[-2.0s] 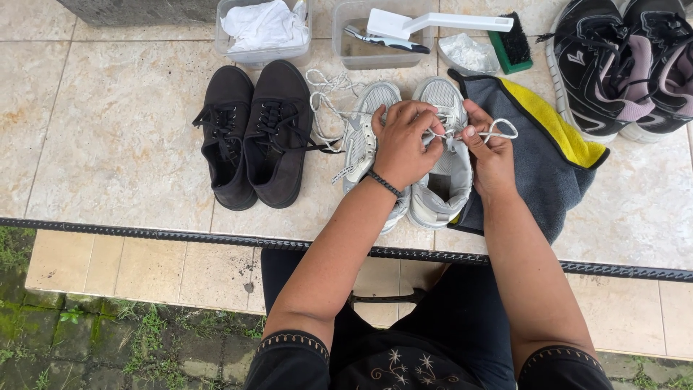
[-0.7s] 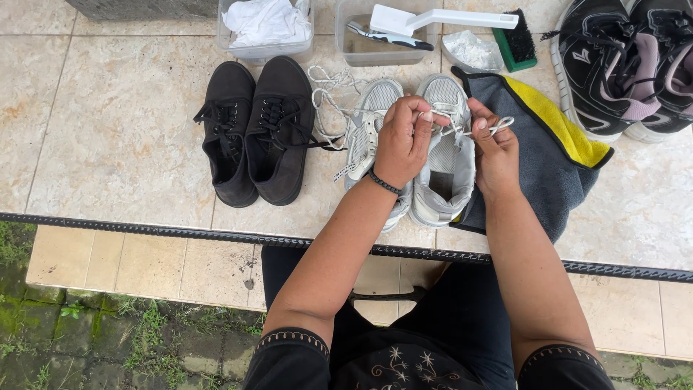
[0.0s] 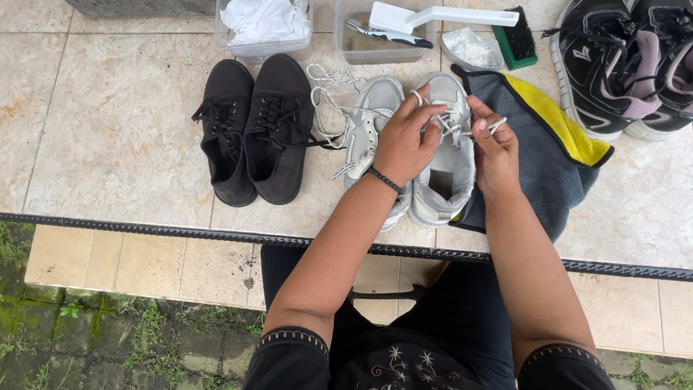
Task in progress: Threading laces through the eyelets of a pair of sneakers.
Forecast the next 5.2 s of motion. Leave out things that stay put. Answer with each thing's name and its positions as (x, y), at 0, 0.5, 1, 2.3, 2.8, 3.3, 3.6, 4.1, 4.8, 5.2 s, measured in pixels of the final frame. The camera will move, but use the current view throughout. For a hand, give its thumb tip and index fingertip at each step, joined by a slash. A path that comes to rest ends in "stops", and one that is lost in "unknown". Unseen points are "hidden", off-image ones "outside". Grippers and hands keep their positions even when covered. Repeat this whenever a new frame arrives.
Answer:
left hand: (433, 123)/(443, 108) (438, 130)/(431, 131) (445, 122)/(437, 134) (444, 141)/(440, 135) (445, 128)/(443, 125) (433, 116)/(433, 117) (431, 114)/(433, 111) (430, 114)/(439, 104) (432, 141)/(441, 106) (435, 142)/(440, 106)
right hand: (479, 120)/(475, 137) (480, 120)/(475, 137) (483, 117)/(476, 131) (499, 114)/(489, 124) (491, 115)/(487, 125) (476, 119)/(475, 128) (465, 125)/(472, 131) (466, 133)/(452, 121) (451, 138)/(446, 133) (474, 125)/(461, 134)

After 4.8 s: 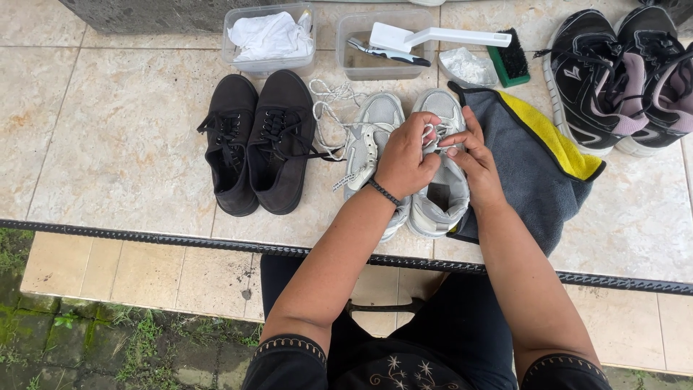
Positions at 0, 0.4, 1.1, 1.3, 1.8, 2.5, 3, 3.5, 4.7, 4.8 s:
left hand: (430, 153)/(438, 121) (433, 155)/(438, 121) (412, 134)/(428, 106) (408, 128)/(421, 96) (399, 132)/(403, 111) (406, 126)/(407, 100) (406, 132)/(415, 111) (414, 138)/(424, 123) (397, 115)/(403, 103) (386, 110)/(389, 92)
right hand: (448, 151)/(443, 146) (470, 139)/(457, 148) (464, 139)/(456, 146) (468, 137)/(459, 146) (468, 139)/(459, 147) (468, 140)/(461, 147) (469, 142)/(464, 148) (473, 137)/(465, 145) (467, 143)/(462, 148) (469, 143)/(464, 147)

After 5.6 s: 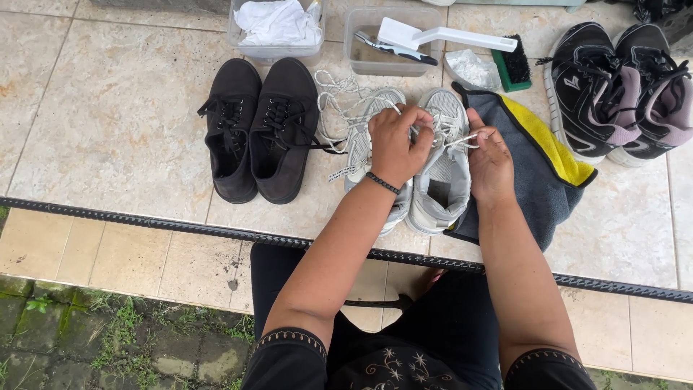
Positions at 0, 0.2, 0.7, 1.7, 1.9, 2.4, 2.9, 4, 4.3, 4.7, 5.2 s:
left hand: (432, 129)/(430, 123) (437, 140)/(436, 132) (437, 136)/(440, 129) (434, 133)/(455, 104) (428, 120)/(442, 86) (419, 118)/(416, 82) (427, 123)/(429, 86) (427, 121)/(431, 91) (427, 121)/(430, 92) (427, 126)/(430, 94) (431, 128)/(434, 97)
right hand: (479, 135)/(470, 138) (470, 139)/(462, 135) (458, 141)/(454, 141) (463, 139)/(456, 140) (471, 136)/(462, 142) (496, 127)/(490, 130) (460, 138)/(455, 143) (460, 141)/(456, 144) (479, 137)/(476, 143) (467, 144)/(463, 136) (477, 136)/(469, 140)

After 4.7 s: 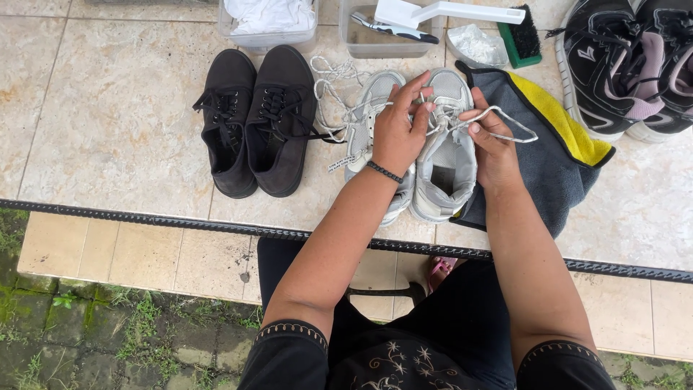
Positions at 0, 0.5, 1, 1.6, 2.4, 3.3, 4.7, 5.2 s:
left hand: (426, 110)/(428, 75) (431, 111)/(432, 79) (434, 119)/(435, 90) (435, 116)/(433, 98) (436, 116)/(437, 105) (453, 140)/(444, 119) (437, 140)/(440, 111) (423, 131)/(436, 116)
right hand: (470, 128)/(465, 119) (481, 118)/(472, 123) (467, 125)/(462, 127) (473, 122)/(466, 124) (463, 122)/(461, 124) (454, 126)/(454, 124) (451, 153)/(466, 106) (481, 150)/(485, 113)

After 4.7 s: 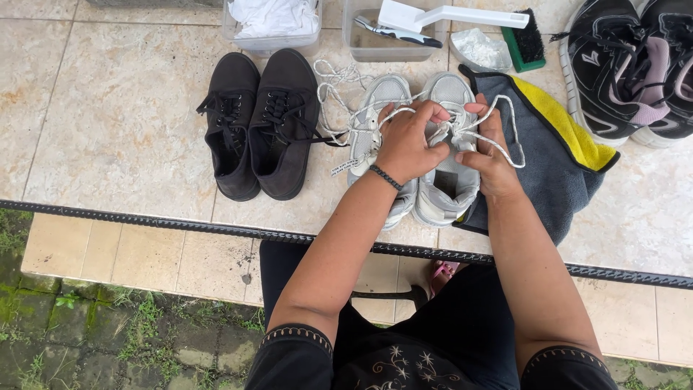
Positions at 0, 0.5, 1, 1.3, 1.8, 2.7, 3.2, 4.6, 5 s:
left hand: (443, 148)/(445, 119) (428, 139)/(441, 124) (437, 138)/(449, 124) (432, 133)/(446, 126) (424, 115)/(432, 102) (442, 131)/(441, 125) (450, 127)/(446, 126) (443, 110)/(429, 99) (451, 121)/(447, 123)
right hand: (457, 161)/(471, 115) (487, 158)/(490, 121) (489, 160)/(487, 121) (489, 158)/(486, 121) (488, 158)/(485, 122) (488, 158)/(481, 124) (489, 160)/(482, 124) (488, 158)/(508, 88) (487, 157)/(470, 119)

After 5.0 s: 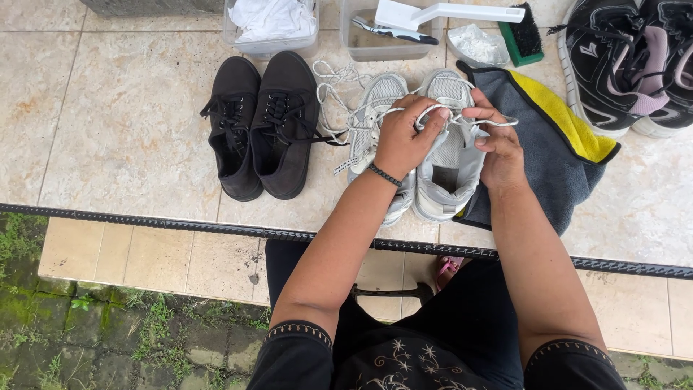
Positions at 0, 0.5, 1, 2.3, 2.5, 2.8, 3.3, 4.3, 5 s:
left hand: (444, 113)/(441, 114) (443, 111)/(447, 108) (430, 100)/(431, 86) (437, 123)/(451, 101) (432, 111)/(446, 94) (436, 112)/(448, 99) (445, 129)/(452, 120) (445, 132)/(440, 128) (439, 115)/(442, 113)
right hand: (483, 148)/(466, 110) (481, 148)/(467, 111) (486, 153)/(467, 114) (480, 151)/(485, 86) (482, 150)/(468, 112) (490, 121)/(470, 117) (512, 107)/(491, 87) (515, 108)/(486, 86) (500, 110)/(479, 96)

